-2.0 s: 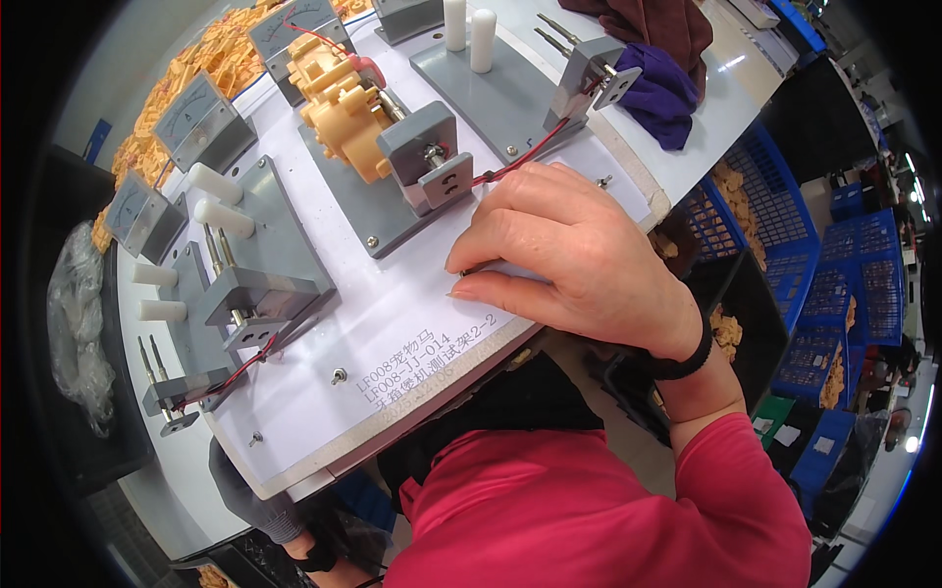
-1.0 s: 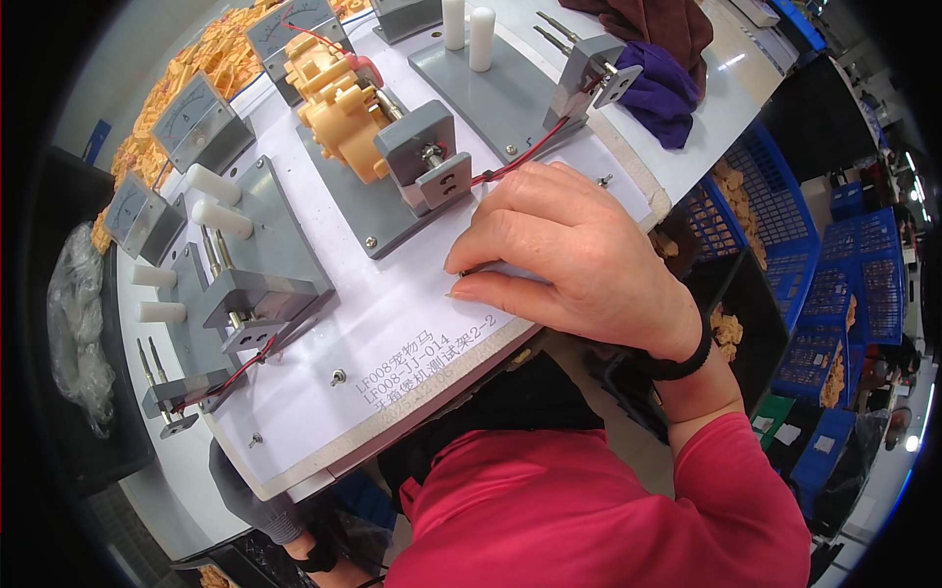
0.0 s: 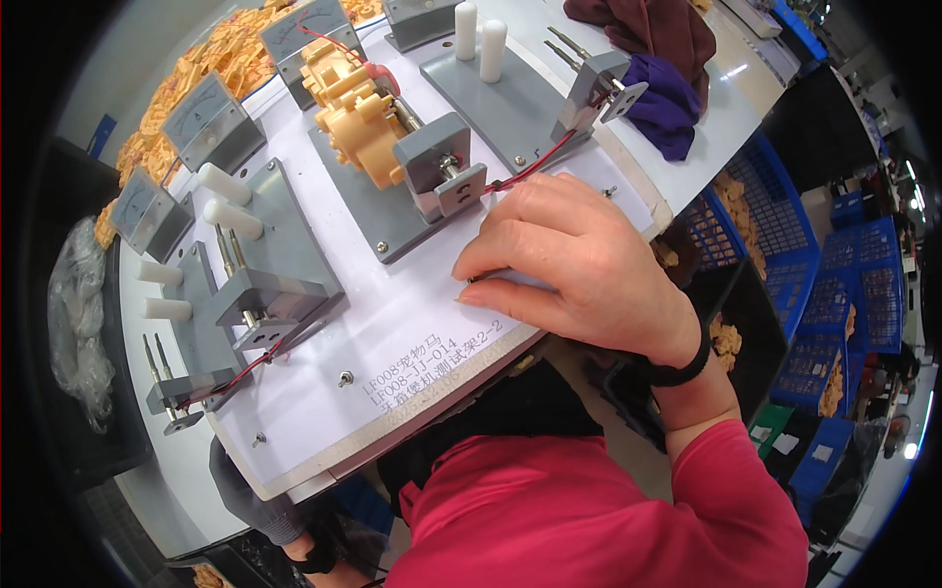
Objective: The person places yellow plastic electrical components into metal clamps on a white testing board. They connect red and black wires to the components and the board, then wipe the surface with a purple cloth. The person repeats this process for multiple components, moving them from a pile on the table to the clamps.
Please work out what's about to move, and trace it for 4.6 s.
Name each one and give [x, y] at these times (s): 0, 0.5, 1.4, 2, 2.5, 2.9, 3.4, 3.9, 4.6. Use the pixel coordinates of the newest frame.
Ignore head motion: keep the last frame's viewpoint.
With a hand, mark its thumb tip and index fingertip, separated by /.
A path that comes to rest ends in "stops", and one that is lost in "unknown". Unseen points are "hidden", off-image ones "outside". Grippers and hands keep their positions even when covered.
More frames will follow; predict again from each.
yellow plastic component: [355, 113] [355, 113] [355, 113] [355, 113] [355, 113] [355, 113] [355, 113] [357, 128] [295, 210]
gray metal clamp slider: [461, 191] [461, 191] [461, 191] [461, 191] [461, 191] [461, 191] [457, 162] [447, 200] [477, 185]
left hand: [250, 451]/[218, 429] [239, 441]/[218, 431] [247, 452]/[218, 429] [251, 451]/[225, 433] [241, 450]/[226, 431] [242, 442]/[227, 426] [137, 369]/[85, 243] [333, 142]/[376, 97] [221, 318]/[278, 98]
right hand: [485, 292]/[492, 269] [461, 300]/[478, 280] [479, 297]/[492, 274] [497, 287]/[494, 267] [499, 270]/[494, 258] [492, 274]/[494, 250] [448, 236]/[454, 137] [440, 259]/[444, 187] [461, 254]/[474, 155]

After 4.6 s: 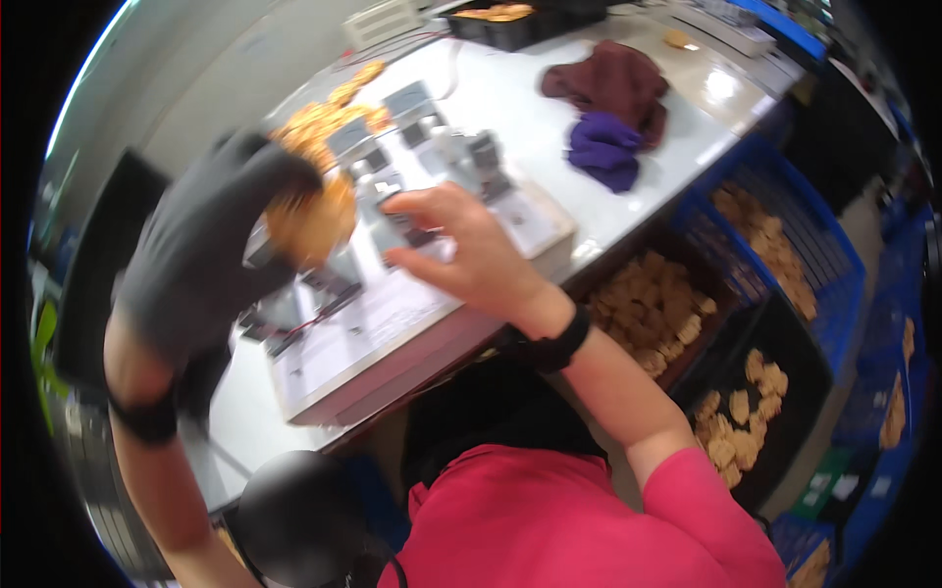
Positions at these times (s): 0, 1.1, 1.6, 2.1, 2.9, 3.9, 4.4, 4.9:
yellow plastic component: [312, 220] [758, 249] hidden hidden hidden hidden hidden hidden
yellow plastic component: hidden hidden hidden hidden [241, 311] [217, 426] [223, 432] [212, 426]
yellow plastic component: hidden hidden hidden hidden [236, 276] [215, 334] stops
left hand: [289, 255]/[306, 195] [259, 431]/[252, 409] [248, 411]/[235, 388] [234, 280]/[222, 260] [246, 326]/[237, 295] [206, 442]/[212, 410] [213, 444]/[208, 421] [220, 441]/[195, 416]
right hand: [399, 259]/[398, 210] [765, 287]/[768, 280] [608, 299]/[602, 297] [446, 325]/[440, 323] [438, 340]/[437, 333] [289, 361]/[277, 310] [279, 338]/[272, 297] [277, 357]/[266, 325]

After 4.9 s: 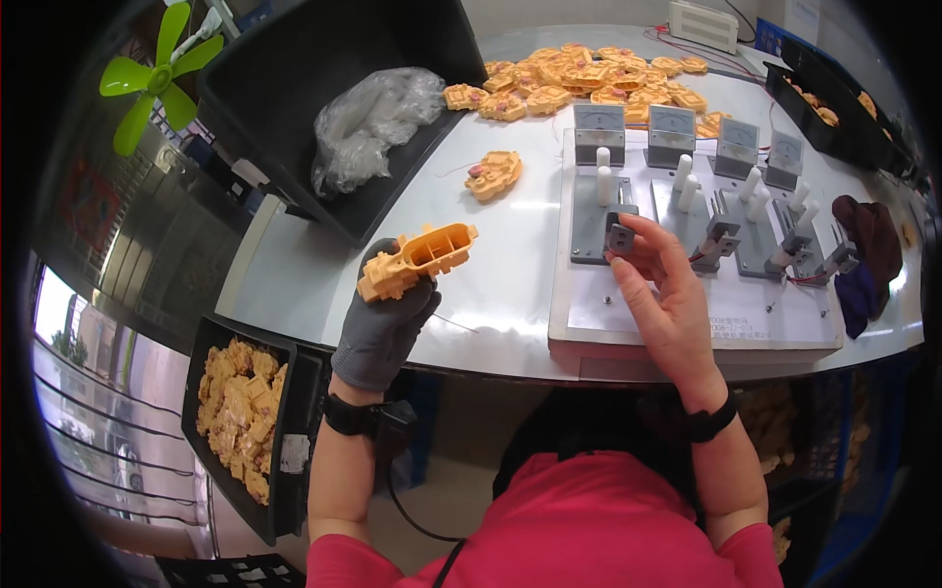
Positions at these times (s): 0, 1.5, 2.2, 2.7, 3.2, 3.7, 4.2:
yellow plastic component: [417, 262] [608, 181] stops
yellow plastic component: [495, 175] [494, 175] [478, 150] [553, 140] [599, 117] [663, 137] [683, 174]
gray metal clamp slider: [718, 245] [718, 245] [718, 245] [720, 246] [722, 265] stops
left hand: [422, 287]/[397, 236] [485, 178]/[492, 127] [430, 112]/[508, 136] [542, 143]/[571, 136] [559, 66]/[628, 112] [657, 162]/[666, 117] [668, 200]/[694, 159]
right hand: [619, 265]/[624, 225] [619, 279]/[637, 231] [627, 279]/[641, 235] [712, 263]/[729, 228] [706, 277]/[717, 255] stops

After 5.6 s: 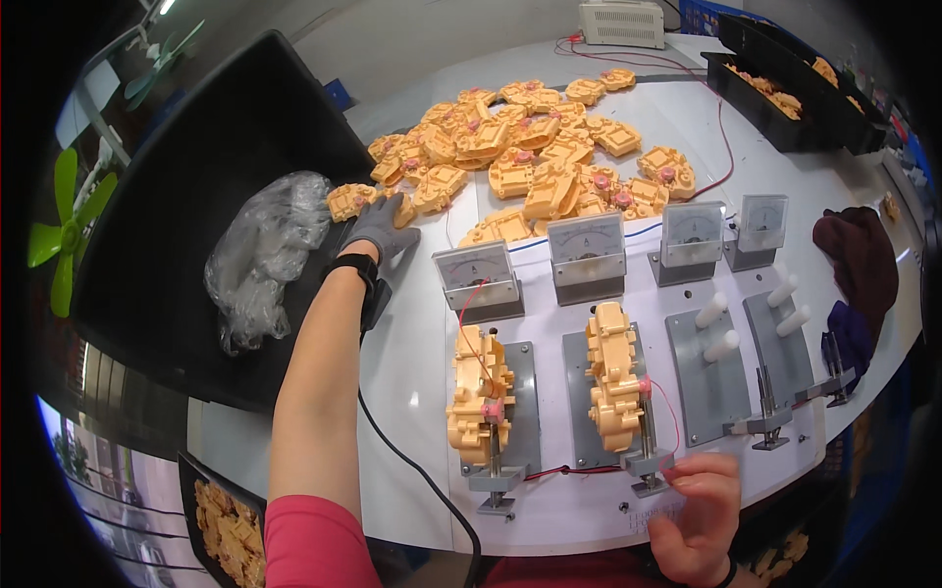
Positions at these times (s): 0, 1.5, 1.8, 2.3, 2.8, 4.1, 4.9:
yellow plastic component: [397, 209] [560, 295] [636, 304] [717, 279] [702, 270] [731, 344] [731, 344]
gray metal clamp slider: [771, 438] [762, 424] [760, 428] [760, 446] [760, 445] [758, 420] [753, 404]
left hand: [414, 235]/[398, 192] [496, 383]/[470, 270] [583, 391]/[589, 273] [680, 340]/[699, 247] [669, 266]/[705, 252] [370, 482]/[362, 463] [372, 462]/[364, 442]
right hand: [633, 523]/[675, 478] [749, 428]/[772, 394] [747, 437]/[766, 403] [748, 449]/[752, 430] [747, 449]/[753, 431] [751, 427]/[775, 387] [734, 406]/[772, 378]

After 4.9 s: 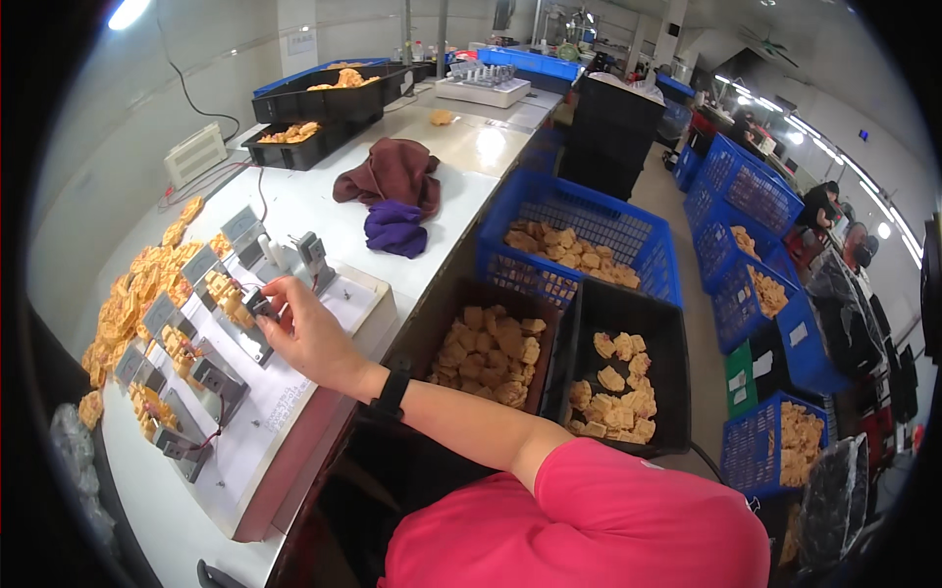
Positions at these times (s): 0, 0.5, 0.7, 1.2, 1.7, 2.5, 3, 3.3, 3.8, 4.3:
purple cloth: [395, 228] [395, 228] [395, 228] [395, 228] [395, 228] [447, 231] [408, 207] [428, 257] [296, 394] [262, 449]
left hand: [207, 566]/[199, 563] [205, 569]/[199, 565] [208, 572]/[203, 569] [213, 577]/[202, 569] stops
right hand: [264, 324]/[270, 291] [263, 326]/[268, 289] [266, 328]/[271, 291] [269, 319]/[275, 273] [396, 180]/[413, 142] [459, 161]/[449, 170] [442, 166]/[430, 146] [445, 147]/[428, 164] [332, 428]/[298, 417] [271, 510]/[229, 487]

